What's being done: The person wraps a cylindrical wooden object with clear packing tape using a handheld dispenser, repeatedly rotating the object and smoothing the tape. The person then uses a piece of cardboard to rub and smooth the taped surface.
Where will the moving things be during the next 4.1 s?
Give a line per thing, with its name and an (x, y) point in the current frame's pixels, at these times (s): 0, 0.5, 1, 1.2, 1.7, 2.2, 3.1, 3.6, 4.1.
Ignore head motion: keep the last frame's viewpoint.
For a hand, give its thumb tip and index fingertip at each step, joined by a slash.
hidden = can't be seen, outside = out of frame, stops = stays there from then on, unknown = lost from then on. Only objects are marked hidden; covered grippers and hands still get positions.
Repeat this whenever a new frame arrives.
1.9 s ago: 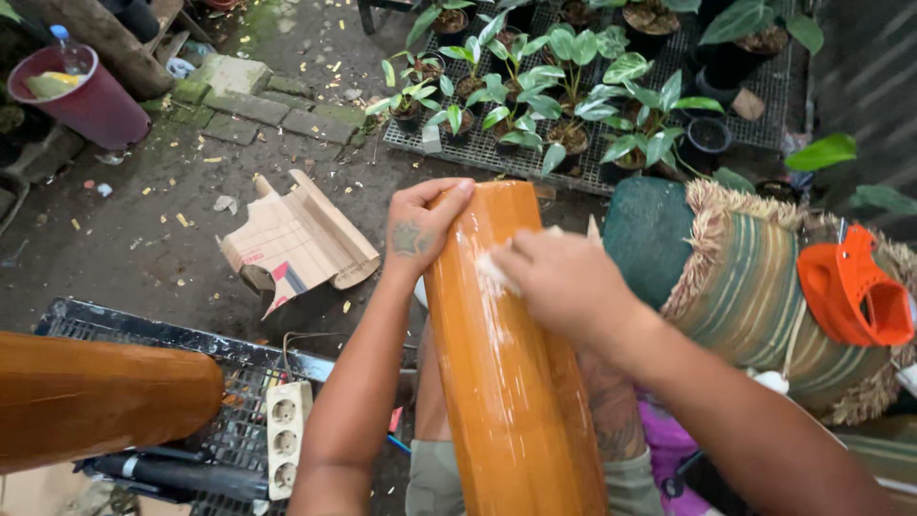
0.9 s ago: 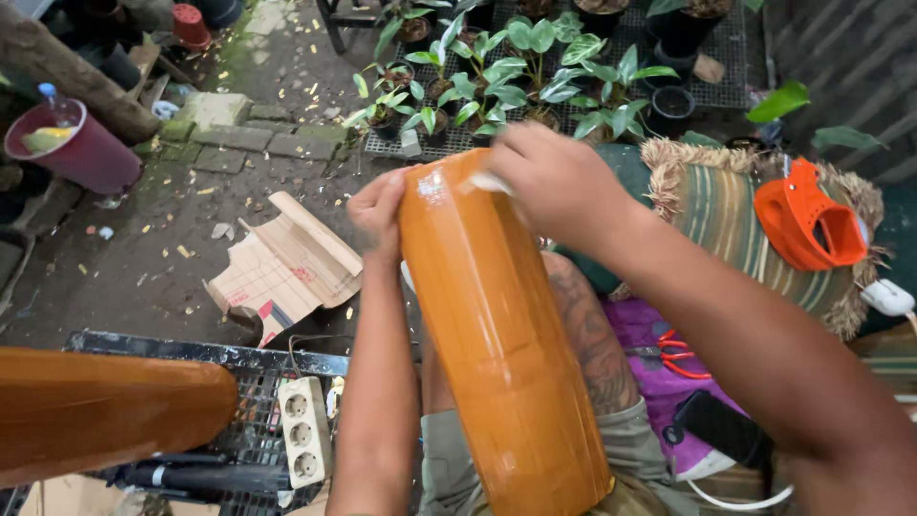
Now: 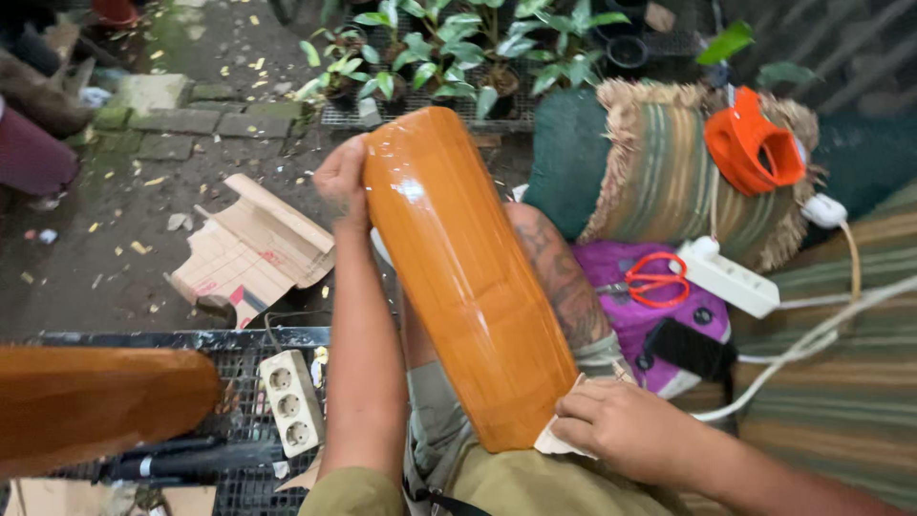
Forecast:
orange-brown tape-wrapped cylinder: (468, 281) (467, 277) (468, 273) (469, 266) (462, 260) (465, 257) (457, 257) (462, 243) (470, 256)
small folded cardboard piece: (567, 427) (563, 253) (411, 109) (440, 158) (525, 328) (488, 135) (552, 406) (546, 208) (436, 202)
left hand: (353, 145)/(366, 137) (362, 123)/(361, 121) (383, 105)/(385, 113) (383, 103)/(388, 115) (380, 102)/(385, 112) (418, 84)/(408, 94) (377, 90)/(386, 88) (396, 75)/(398, 84) (381, 81)/(392, 115)
right hand: (578, 445)/(564, 427) (578, 257)/(548, 244) (420, 110)/(418, 103) (440, 166)/(442, 160) (533, 341)/(520, 322) (512, 133)/(491, 134) (569, 435)/(545, 406) (573, 210)/(542, 198) (441, 213)/(446, 201)

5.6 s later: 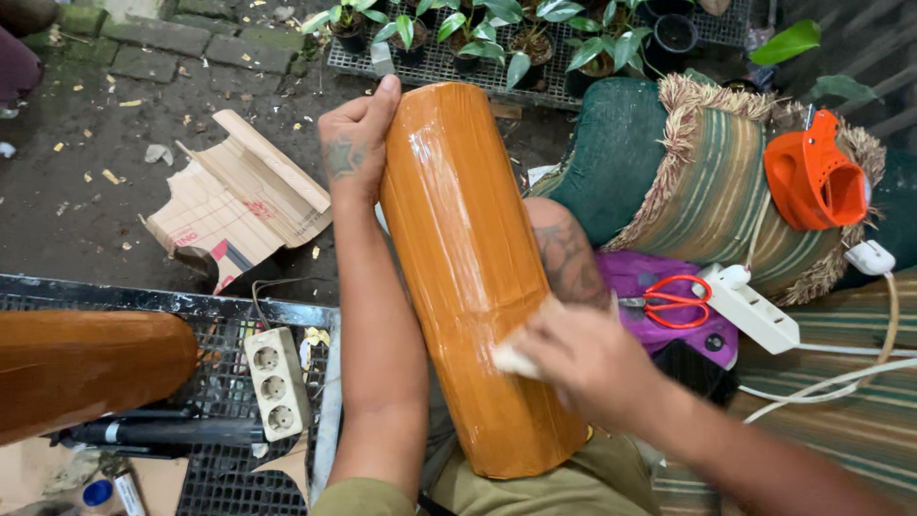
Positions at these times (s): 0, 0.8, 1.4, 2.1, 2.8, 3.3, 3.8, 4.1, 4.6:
orange-brown tape-wrapped cylinder: (481, 282) (470, 280) (490, 292) (487, 278) (496, 290) (485, 284) (450, 282) (482, 280) (478, 285)
small folded cardboard piece: (530, 351) (644, 424) (457, 91) (546, 469) (471, 108) (574, 450) (638, 427) (653, 408) (386, 123)
left hand: (390, 79)/(401, 113) (314, 92)/(340, 123) (426, 70)/(431, 90) (418, 65)/(430, 87) (407, 79)/(417, 96) (391, 83)/(401, 97) (274, 121)/(310, 124) (343, 107)/(366, 122) (348, 60)/(389, 90)
right hand: (547, 369)/(522, 340) (637, 420)/(611, 403) (474, 95)/(459, 80) (562, 487)/(550, 464) (489, 119)/(477, 114) (594, 462)/(579, 440) (637, 418)/(606, 403) (642, 402)/(614, 382) (396, 126)/(406, 118)

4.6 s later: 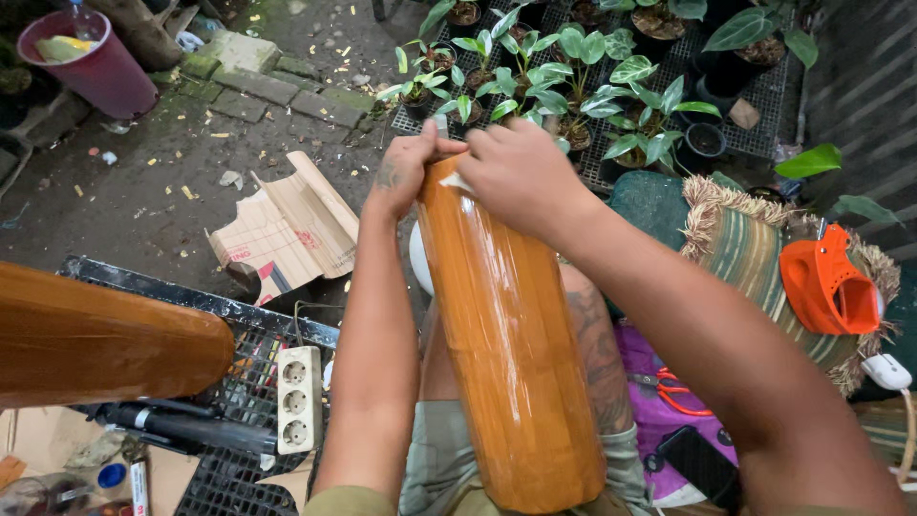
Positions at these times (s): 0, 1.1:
small folded cardboard piece: (461, 178) (575, 443)
left hand: (433, 123)/(461, 150) (476, 144)/(464, 180)
right hand: (470, 182)/(479, 177) (601, 461)/(576, 458)

